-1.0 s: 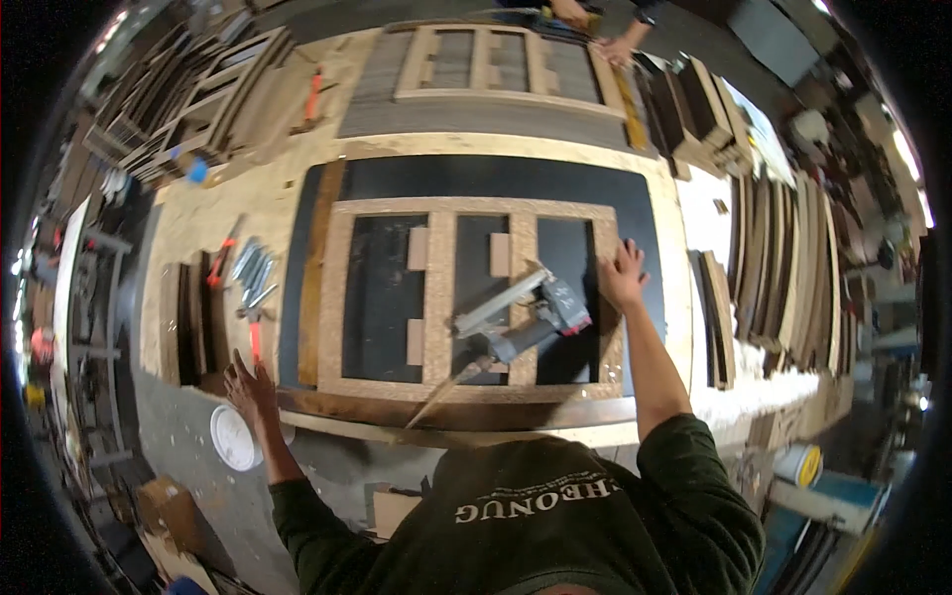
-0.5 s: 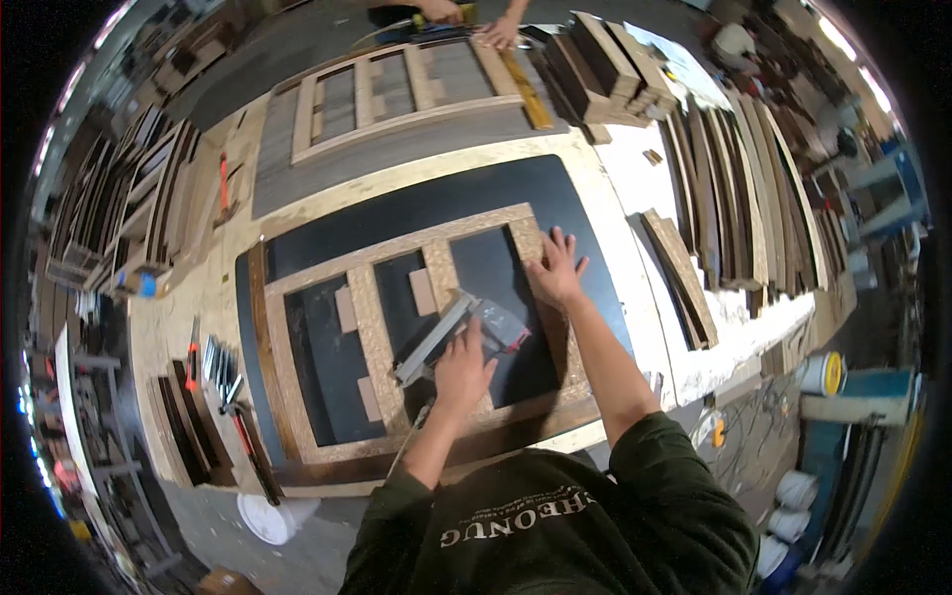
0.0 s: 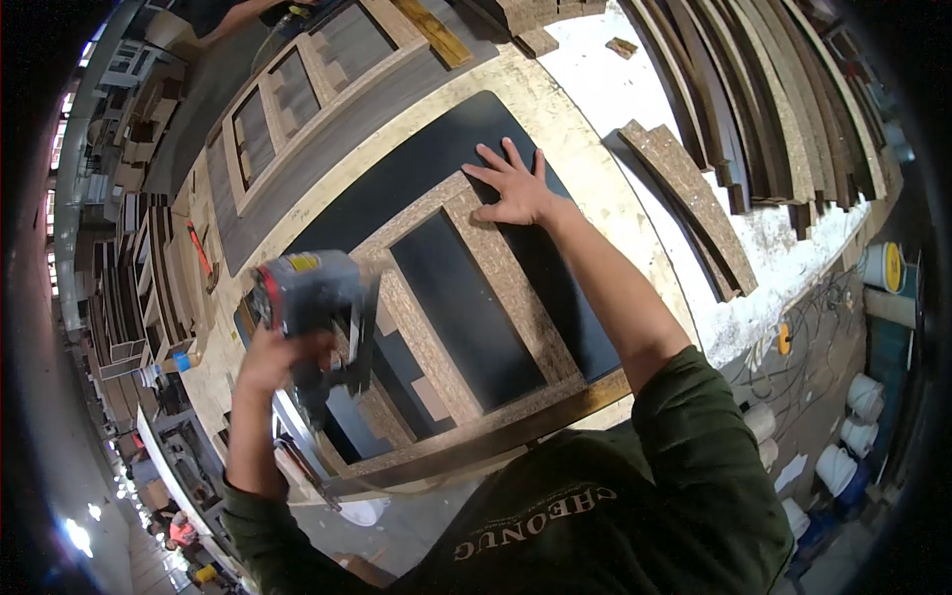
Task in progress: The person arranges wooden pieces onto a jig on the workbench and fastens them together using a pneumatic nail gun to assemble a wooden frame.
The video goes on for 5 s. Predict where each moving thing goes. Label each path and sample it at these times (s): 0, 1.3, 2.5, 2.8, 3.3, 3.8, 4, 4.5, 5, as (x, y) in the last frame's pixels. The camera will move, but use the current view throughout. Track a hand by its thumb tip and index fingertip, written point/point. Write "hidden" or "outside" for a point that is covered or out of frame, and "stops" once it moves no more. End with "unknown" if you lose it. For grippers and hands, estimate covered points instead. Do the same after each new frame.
gray pneumatic nail gun: (317, 315) (393, 210) (408, 200) (396, 215) (357, 444) (288, 464) (285, 482) stops
wooden frame with two crossbars: (421, 335) (421, 335) (421, 335) (421, 335) (421, 335) (421, 335) (412, 320) (408, 317) (276, 249)
left hand: (329, 333)/(328, 323) (405, 225)/(398, 213) (406, 219)/(396, 215) (395, 243)/(385, 238) (369, 451)/(356, 442) (309, 462)/(296, 461) (304, 435)/(282, 437) (317, 387)/(295, 389) (216, 368)/(190, 383)
right hand: (479, 219)/(470, 168) (475, 220)/(457, 175) (477, 220)/(458, 168) (479, 218)/(467, 154) (498, 209)/(486, 151) (576, 262)/(582, 231) (535, 263)/(558, 236) (534, 252)/(552, 229) (468, 138)/(502, 81)

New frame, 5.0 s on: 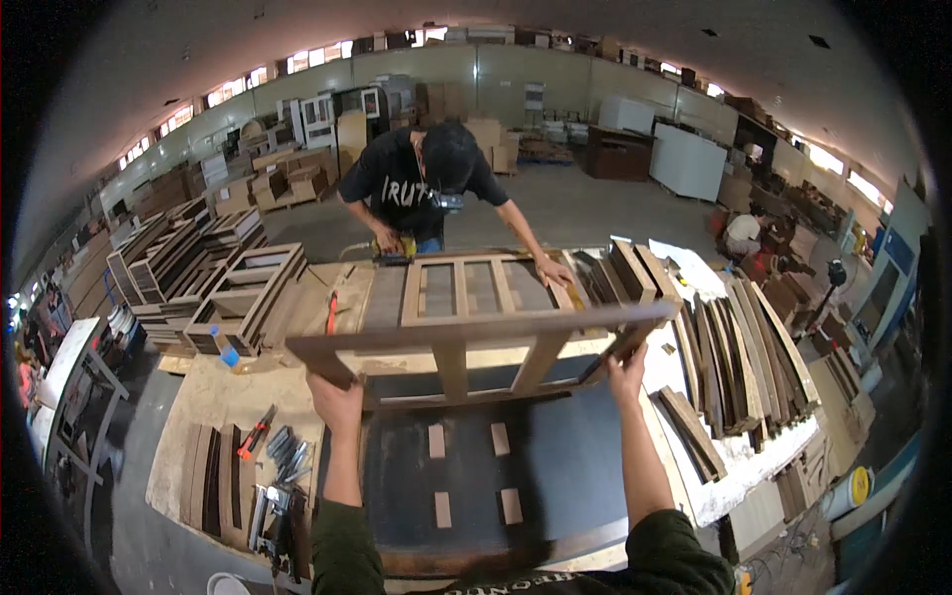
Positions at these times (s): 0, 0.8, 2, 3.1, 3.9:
gray pneumatic nail gun: (278, 519) (278, 519) (278, 519) (246, 507) (321, 551)
wooden frame with two crossbars: (488, 354) (475, 462) (477, 472) (460, 473) (460, 473)
left hand: (351, 383)/(313, 368) (376, 503)/(366, 498) (377, 523)/(352, 510) (262, 520)/(254, 513) (326, 569)/(319, 541)
right hand: (605, 358)/(629, 338) (652, 463)/(635, 465) (603, 495)/(615, 484) (396, 559)/(380, 521) (389, 558)/(375, 526)

